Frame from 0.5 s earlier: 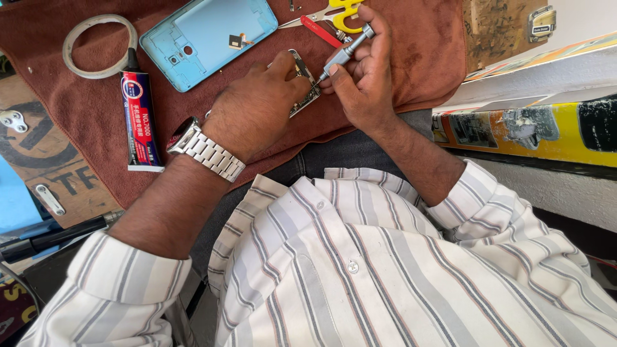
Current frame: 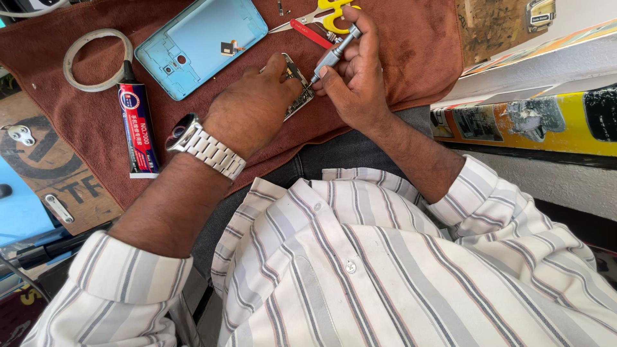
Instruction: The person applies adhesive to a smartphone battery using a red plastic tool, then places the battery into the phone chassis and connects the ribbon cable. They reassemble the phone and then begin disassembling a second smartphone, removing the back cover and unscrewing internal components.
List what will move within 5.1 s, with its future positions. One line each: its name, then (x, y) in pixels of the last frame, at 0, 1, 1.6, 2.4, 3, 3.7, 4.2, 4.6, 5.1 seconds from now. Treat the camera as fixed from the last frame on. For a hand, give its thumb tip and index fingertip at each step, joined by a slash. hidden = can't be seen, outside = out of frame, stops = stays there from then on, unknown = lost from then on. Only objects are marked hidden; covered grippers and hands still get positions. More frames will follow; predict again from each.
silver precision screwdriver: (334, 56) (330, 61) (328, 66) (335, 63) (300, 46) (272, 67) (257, 67) stops
black phone battery: hidden hidden (162, 155) (163, 67) (134, 53) (132, 78) (132, 79) (92, 77) (92, 77)
left hand: (278, 109)/(292, 89) (289, 120)/(281, 110) (226, 120)/(207, 109) (220, 66)/(196, 39) (241, 71)/(231, 58) (224, 78)/(207, 48) (215, 70)/(201, 40) (255, 77)/(253, 71) (254, 79)/(256, 71)
right hand: (329, 66)/(353, 16) (325, 71)/(346, 15) (323, 73)/(341, 22) (328, 72)/(350, 19) (292, 63)/(320, 6) (277, 79)/(266, 38) (261, 77)/(252, 61) (266, 84)/(236, 58) (286, 76)/(261, 62)

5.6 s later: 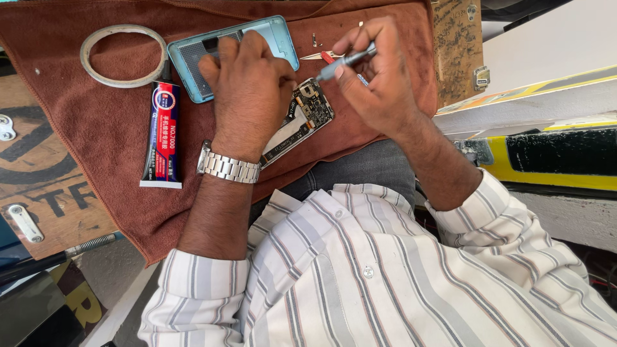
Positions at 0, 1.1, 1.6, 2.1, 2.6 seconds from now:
silver precision screwdriver: (339, 66) (331, 70) (334, 66) (346, 67) (354, 76)
small phone component with ribbon cable: hidden (275, 66) (272, 66) (307, 88) (307, 94)
left hand: (292, 87)/(287, 78) (267, 63)/(264, 57) (279, 68)/(274, 50) (310, 96)/(315, 79) (319, 106)/(316, 92)
right hand: (342, 66)/(355, 49) (337, 81)/(332, 58) (337, 77)/(339, 55) (373, 82)/(358, 57) (365, 79)/(370, 61)

